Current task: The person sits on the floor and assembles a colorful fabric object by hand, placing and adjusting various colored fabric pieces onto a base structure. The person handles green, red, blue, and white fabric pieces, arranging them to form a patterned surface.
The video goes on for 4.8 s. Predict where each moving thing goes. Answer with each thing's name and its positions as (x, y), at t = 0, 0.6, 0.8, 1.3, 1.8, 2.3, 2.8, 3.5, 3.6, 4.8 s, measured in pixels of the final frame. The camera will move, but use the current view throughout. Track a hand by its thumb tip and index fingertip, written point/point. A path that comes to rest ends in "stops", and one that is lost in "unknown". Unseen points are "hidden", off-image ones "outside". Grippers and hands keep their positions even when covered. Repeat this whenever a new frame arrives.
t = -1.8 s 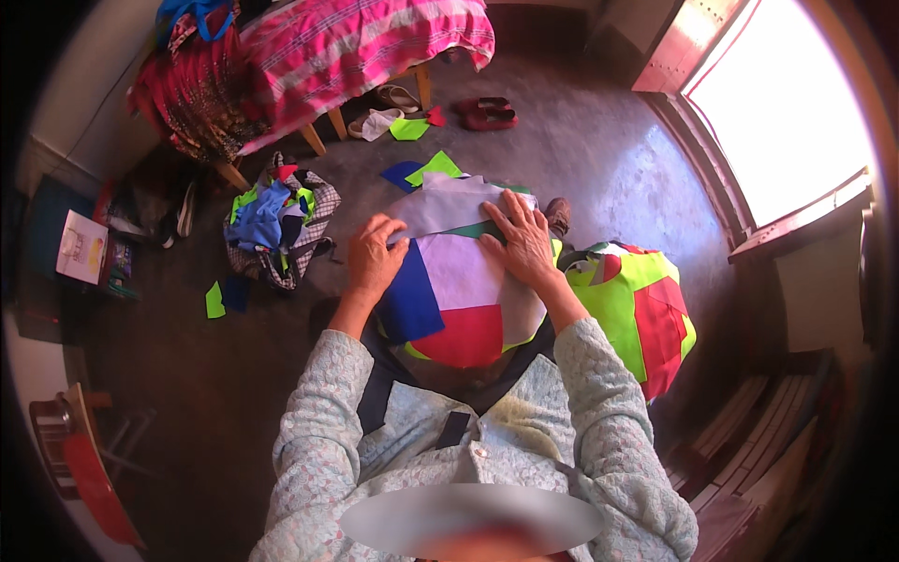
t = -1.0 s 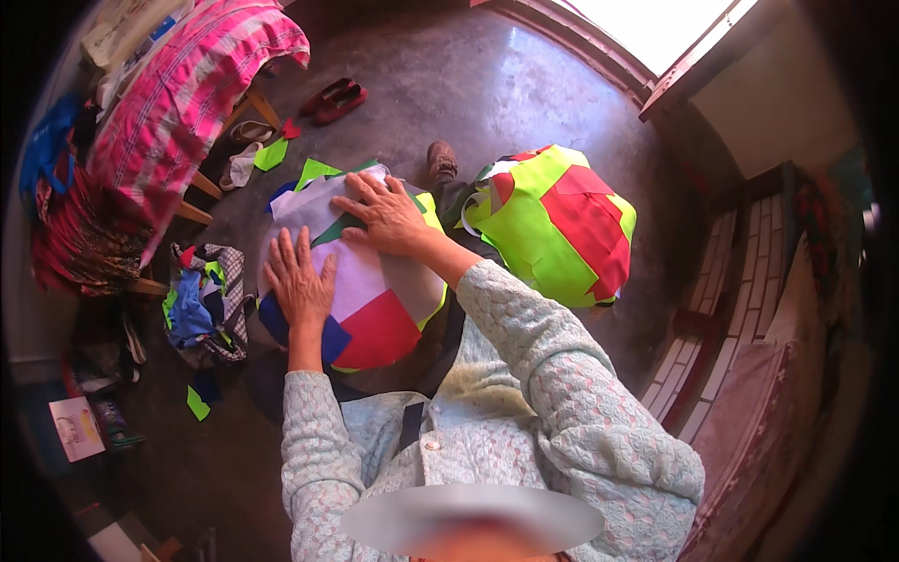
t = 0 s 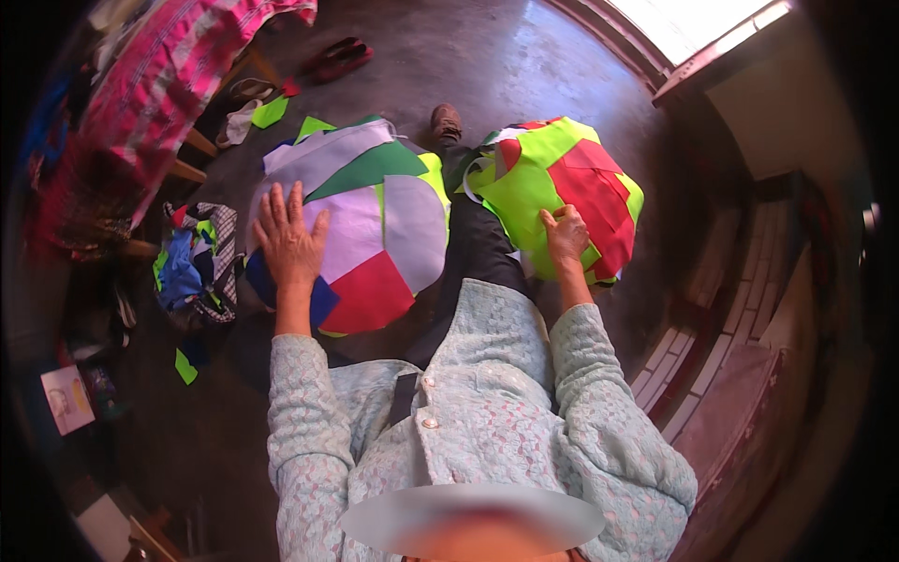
long curved neon green fabric piece: (531, 197) (561, 198) (578, 168) (505, 239) (427, 274) (407, 298) (359, 188) (352, 181) (350, 182) (337, 187)
left hand: (323, 214)/(296, 184) (331, 209)/(301, 180) (327, 210)/(298, 183) (439, 262)/(454, 250) (419, 283)/(428, 268) (382, 316)/(393, 293) (313, 232)/(309, 216) (298, 214)/(290, 213) (296, 215)/(289, 214) (305, 227)/(278, 205)
right hand: (543, 213)/(560, 215) (597, 189)/(590, 180) (618, 194)/(604, 176) (527, 270)/(515, 237) (477, 319)/(417, 295) (494, 250)/(451, 233) (440, 150)/(430, 129) (455, 141)/(466, 123) (455, 143)/(468, 121) (385, 215)/(380, 168)

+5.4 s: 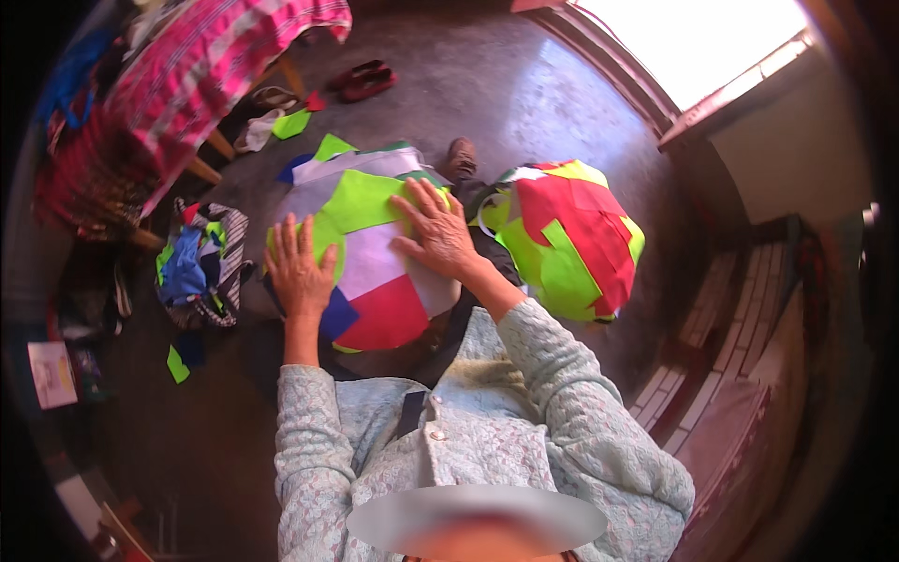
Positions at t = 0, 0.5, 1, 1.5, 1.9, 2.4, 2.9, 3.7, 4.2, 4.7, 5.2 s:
rounded neon green fabric piece with tab: (565, 277) (565, 277) (555, 275) (564, 259) (472, 287) (380, 252) (399, 226) (428, 242) stops
right hand: (394, 243)/(396, 197) (486, 237)/(491, 209) (564, 250)/(575, 237) (584, 241)/(589, 240) (508, 253)/(497, 233) (424, 212)/(417, 183) (473, 222)/(478, 213) (433, 170)/(424, 150) (468, 226)/(468, 221) (468, 227)/(468, 218) (476, 229)/(474, 223)

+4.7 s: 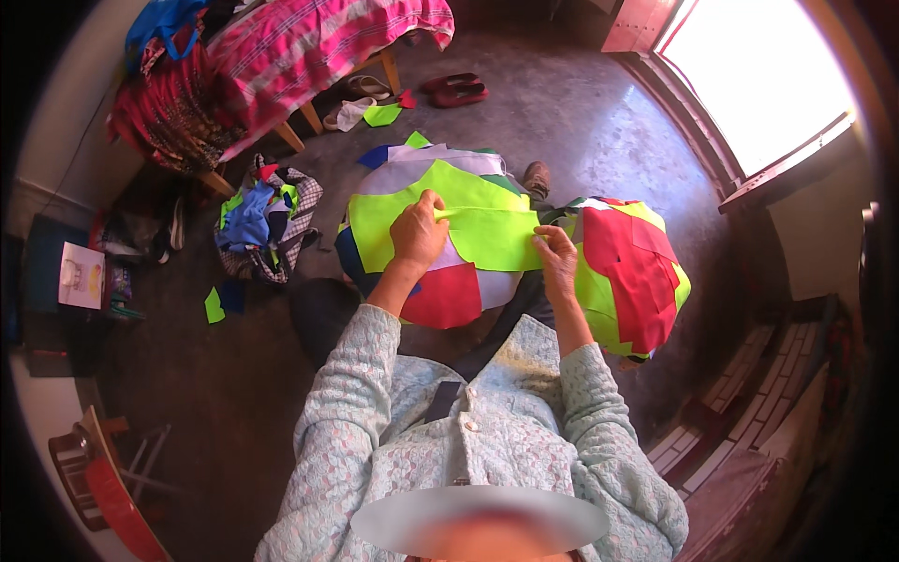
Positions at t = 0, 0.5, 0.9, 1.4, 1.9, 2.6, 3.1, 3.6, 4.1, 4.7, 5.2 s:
red rectangular fabric piece: (650, 239) (650, 239) (650, 239) (650, 239) (650, 239) (648, 240) (646, 245) (564, 234) (423, 271) (404, 272) (399, 268)
left hand: (442, 224)/(436, 205) (463, 240)/(459, 211) (467, 249)/(460, 216) (462, 249)/(457, 218) (460, 248)/(455, 218) (456, 251)/(452, 219) (461, 247)/(457, 218) (458, 275)/(448, 247) (373, 274)/(394, 267) (366, 276)/(363, 273) (355, 268)/(344, 258)
right hand: (533, 239)/(535, 231) (540, 243)/(539, 237) (500, 252)/(518, 216) (478, 260)/(486, 224) (556, 253)/(567, 227) (630, 245)/(637, 239) (657, 253)/(652, 254) (583, 247)/(580, 238) (451, 259)/(444, 244) (435, 298)/(425, 261) (435, 299)/(427, 260)

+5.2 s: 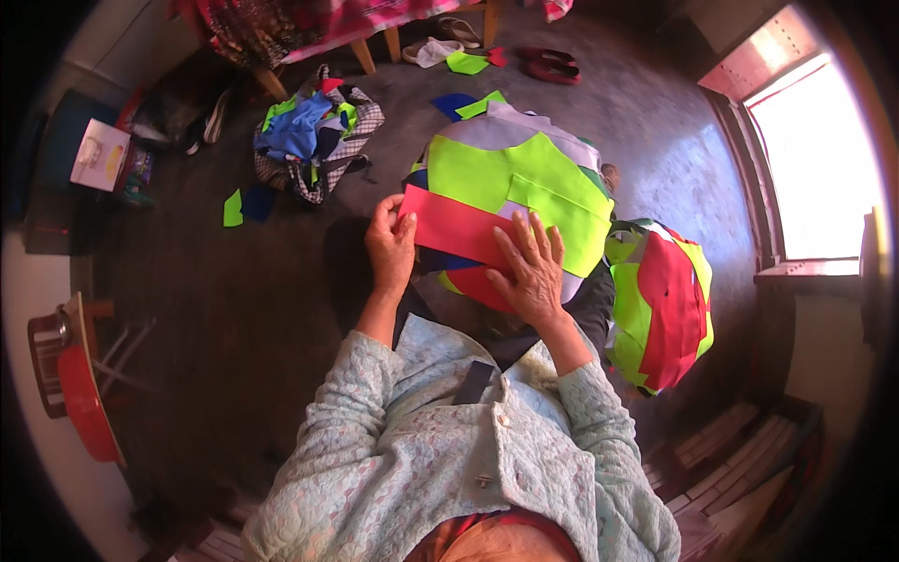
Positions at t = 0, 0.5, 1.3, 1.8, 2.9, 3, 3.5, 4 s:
red rectangular fabric piece: (455, 226) (448, 220) (429, 214) stops
wide red fabric piece: (663, 267) (663, 267) (663, 267) (657, 262) (499, 215) stops
left hand: (413, 214)/(404, 199) (458, 237)/(457, 207) (457, 241)/(459, 211) (455, 243)/(457, 212) (471, 244)/(468, 216) (470, 243)/(467, 216) (466, 243)/(459, 215) (512, 231)/(508, 188)
right hand: (490, 273)/(497, 230) (473, 272)/(483, 226) (661, 270)/(674, 265) (659, 269)/(667, 272) (529, 235)/(538, 206) (528, 241)/(537, 210) (569, 263)/(573, 245) (604, 290)/(602, 285)

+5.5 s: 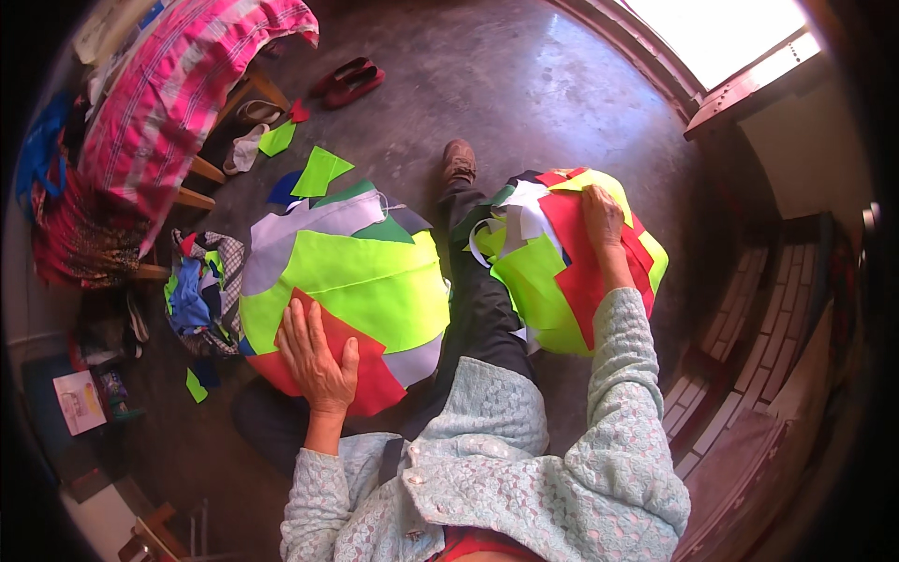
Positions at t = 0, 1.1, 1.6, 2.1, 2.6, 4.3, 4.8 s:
neon green fabric triangle: (597, 187) (506, 292) (347, 358) (353, 349) (341, 355) (303, 379) (303, 379)
left hand: (354, 338)/(314, 304) (290, 344)/(268, 313) (278, 385)/(299, 365) (305, 382)/(290, 366) (297, 384)/(280, 368) (349, 363)/(331, 332) unknown
right hand: (585, 194)/(587, 190) (549, 271)/(535, 267) (379, 377)/(366, 369) (398, 365)/(382, 339) (385, 398)/(356, 375) (523, 324)/(527, 297) (517, 298)/(519, 288)

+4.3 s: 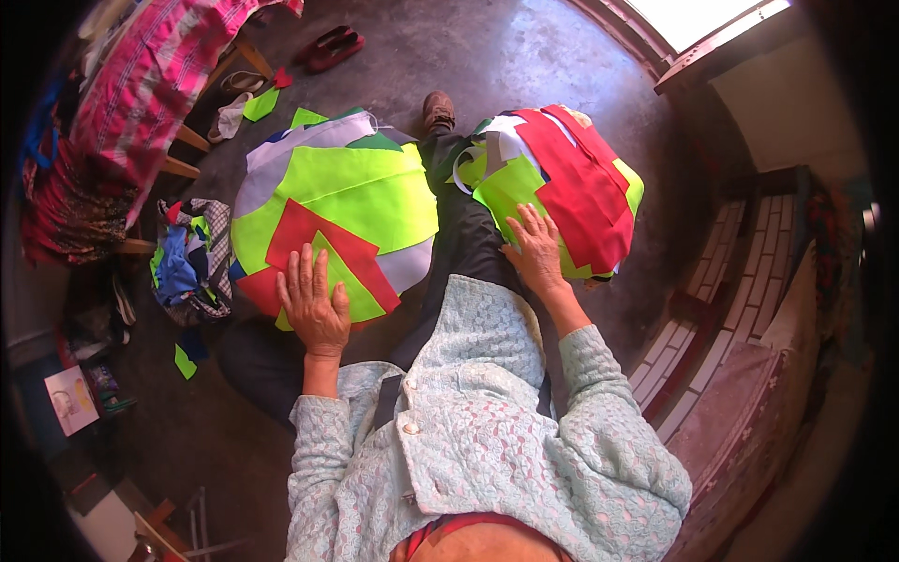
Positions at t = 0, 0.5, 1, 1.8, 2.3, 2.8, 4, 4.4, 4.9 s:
broad neon green fabric piece: (508, 191) (509, 187) (522, 202) (366, 247) (376, 252) (374, 245) (386, 252) stops
right hand: (508, 248)/(510, 220) (500, 224)/(501, 214) (573, 192)/(557, 180) (396, 308)/(388, 303) (409, 333)/(412, 323) (398, 307)/(369, 277) (506, 198)/(499, 182) (498, 183)/(494, 175) (528, 200)/(543, 172)

